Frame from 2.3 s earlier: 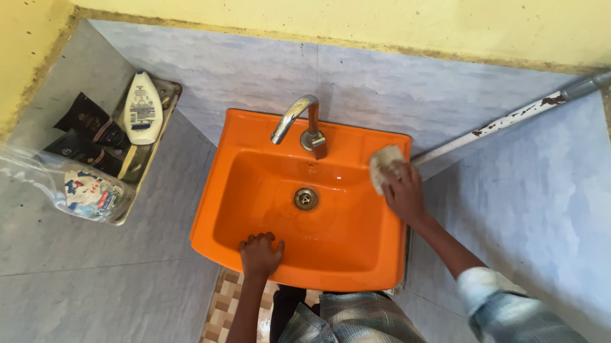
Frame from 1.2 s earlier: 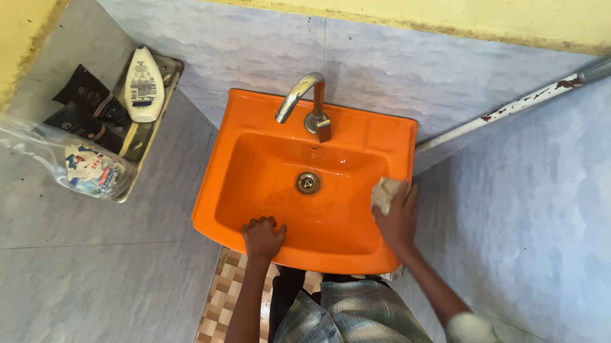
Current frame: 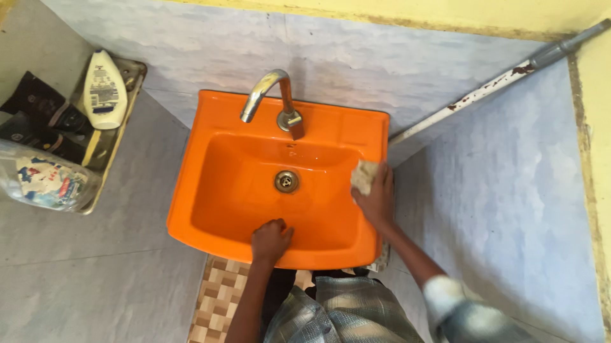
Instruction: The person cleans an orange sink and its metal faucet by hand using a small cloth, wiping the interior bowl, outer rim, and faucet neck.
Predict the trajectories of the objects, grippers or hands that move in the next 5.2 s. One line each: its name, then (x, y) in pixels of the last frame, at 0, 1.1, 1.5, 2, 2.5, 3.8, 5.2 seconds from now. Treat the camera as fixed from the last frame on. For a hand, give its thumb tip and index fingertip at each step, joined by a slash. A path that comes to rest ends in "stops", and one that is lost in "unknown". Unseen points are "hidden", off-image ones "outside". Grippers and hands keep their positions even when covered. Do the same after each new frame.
small beige cloth: (365, 177) (368, 154) (361, 218) (365, 152) (360, 211) (321, 251) (235, 237)
left hand: (292, 229)/(283, 229) (298, 227)/(287, 226) (296, 227)/(286, 226) (296, 230)/(285, 229) (303, 231)/(290, 233) (212, 236)/(205, 221) (215, 251)/(203, 209)
right hand: (353, 190)/(385, 161) (355, 168)/(389, 140) (347, 230)/(383, 199) (356, 166)/(385, 136) (346, 221)/(380, 193) (321, 267)/(319, 236) (241, 253)/(240, 226)

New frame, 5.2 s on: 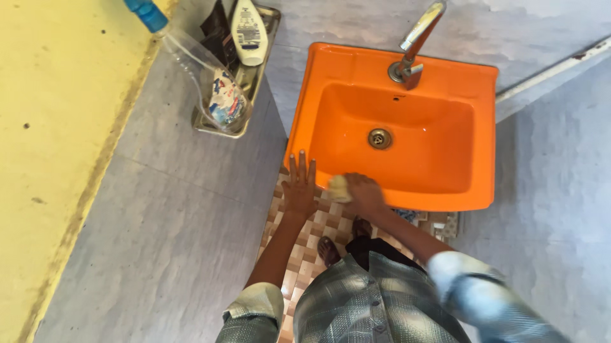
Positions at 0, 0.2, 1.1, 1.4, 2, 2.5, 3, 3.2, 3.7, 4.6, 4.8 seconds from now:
small beige cloth: (339, 189) (323, 184) (344, 187) (387, 196) (366, 188) (410, 192) (337, 185) (354, 190) (392, 198) (441, 199) (380, 196)
left hand: (316, 203)/(312, 159) (315, 198)/(312, 161) (327, 186)/(318, 161) (319, 186)/(315, 163) (326, 188)/(317, 162) (329, 191)/(318, 162) (324, 193)/(320, 168) (325, 196)/(320, 170) (332, 195)/(325, 171) stops
right hand: (344, 204)/(345, 177) (320, 202)/(326, 172) (339, 191)/(342, 174) (382, 189)/(383, 183) (357, 198)/(359, 173) (412, 210)/(402, 176) (337, 201)/(335, 170) (351, 205)/(353, 175) (390, 213)/(389, 185) (401, 188)/(410, 206) (343, 189)/(347, 180)

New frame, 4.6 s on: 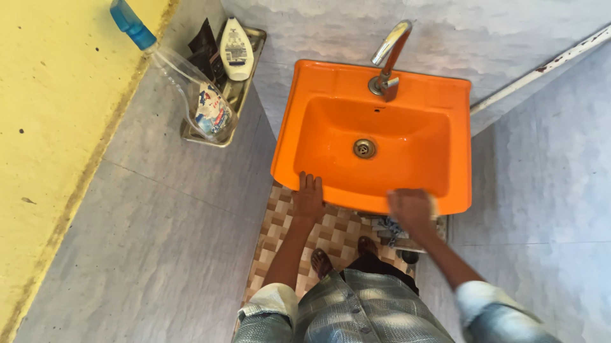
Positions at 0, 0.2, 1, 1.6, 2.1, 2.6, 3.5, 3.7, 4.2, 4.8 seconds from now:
small beige cloth: (430, 205) (370, 202) (406, 197) (396, 168) (373, 141) (330, 154) (355, 177) (361, 195) (354, 175) (379, 166)
left hand: (323, 204)/(317, 180) (324, 204)/(318, 181) (341, 204)/(320, 181) (309, 174)/(287, 162) (301, 169)/(285, 158) stops
right hand: (391, 195)/(400, 213) (334, 196)/(339, 188) (398, 189)/(399, 185) (390, 185)/(388, 177) (368, 151)/(367, 142) (326, 171)/(325, 165) (349, 177)/(353, 177) (360, 194)/(359, 195) (347, 180)/(350, 181) (367, 163)/(374, 167)

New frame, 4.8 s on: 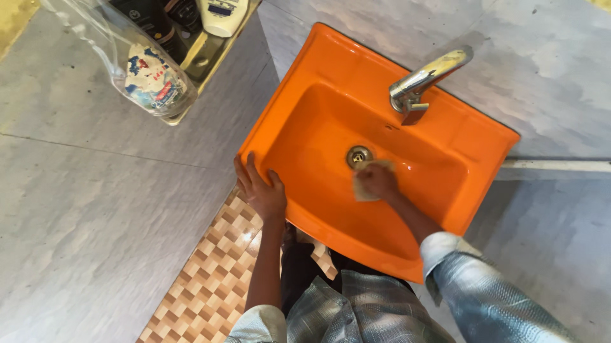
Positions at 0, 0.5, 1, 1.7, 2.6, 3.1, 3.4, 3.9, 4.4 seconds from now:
small beige cloth: (369, 181) (378, 205) (367, 187) (367, 173) (342, 160) (348, 170) (316, 146) (320, 128) (312, 138)
right hand: (357, 174)/(364, 179) (361, 180)/(373, 205) (345, 193)/(358, 213) (340, 173)/(353, 201) (314, 160)/(325, 190) (330, 160)/(338, 189) (309, 134)/(312, 166) (322, 111)/(317, 135) (291, 155)/(310, 166)

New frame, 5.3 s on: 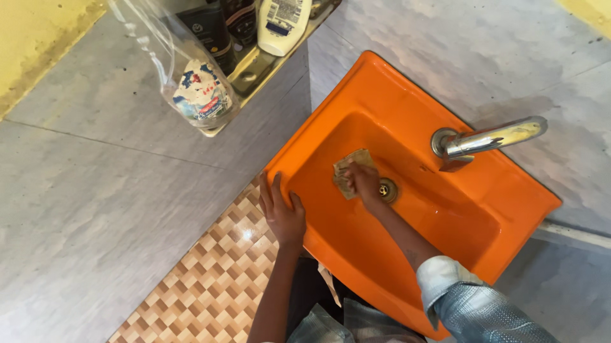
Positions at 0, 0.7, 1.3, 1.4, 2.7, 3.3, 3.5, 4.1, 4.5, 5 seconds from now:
small beige cloth: (352, 171) (324, 184) (317, 201) (328, 210) (359, 244) (383, 242) (380, 242) (382, 245) (391, 240) (366, 234)
left hand: (291, 193)/(278, 174) (292, 194)/(281, 176) (290, 195)/(280, 177) (291, 196)/(279, 177) (317, 209)/(309, 207) (346, 228)/(338, 214) (385, 252)/(373, 227) (366, 231)/(378, 233) (383, 247)/(364, 222) (370, 240)/(365, 235)
right hand: (349, 161)/(348, 177) (319, 187)/(319, 192) (316, 206)/(318, 215) (327, 216)/(335, 226) (361, 254)/(360, 238) (393, 234)/(380, 231) (381, 235)/(376, 226) (396, 238)/(378, 233) (395, 230)/(388, 229) (398, 228)/(385, 224)

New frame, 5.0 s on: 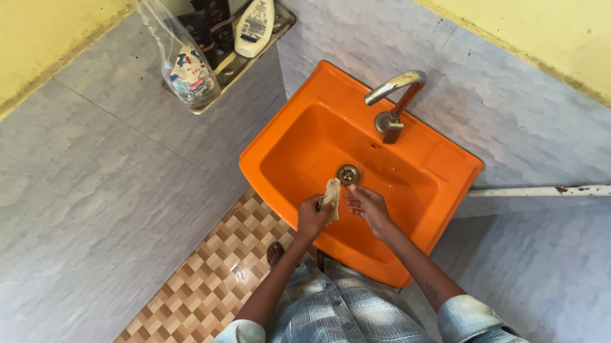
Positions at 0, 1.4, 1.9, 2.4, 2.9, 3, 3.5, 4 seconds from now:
small beige cloth: (330, 199) (384, 204) (321, 214) (361, 202) (361, 198) (381, 186) (278, 181) (375, 200)
left hand: (333, 202)/(330, 202) (316, 218)/(292, 191) (308, 206)/(286, 186) (314, 205)/(287, 183) (308, 203)/(289, 184) (307, 207)/(288, 186) (275, 193)/(249, 160) (269, 166)/(253, 140)
right hand: (353, 187)/(346, 191) (383, 208)/(385, 206) (319, 213)/(320, 214) (360, 200)/(365, 199) (364, 195)/(365, 193) (382, 184)/(386, 185) (279, 180)/(279, 181) (372, 194)/(376, 198)

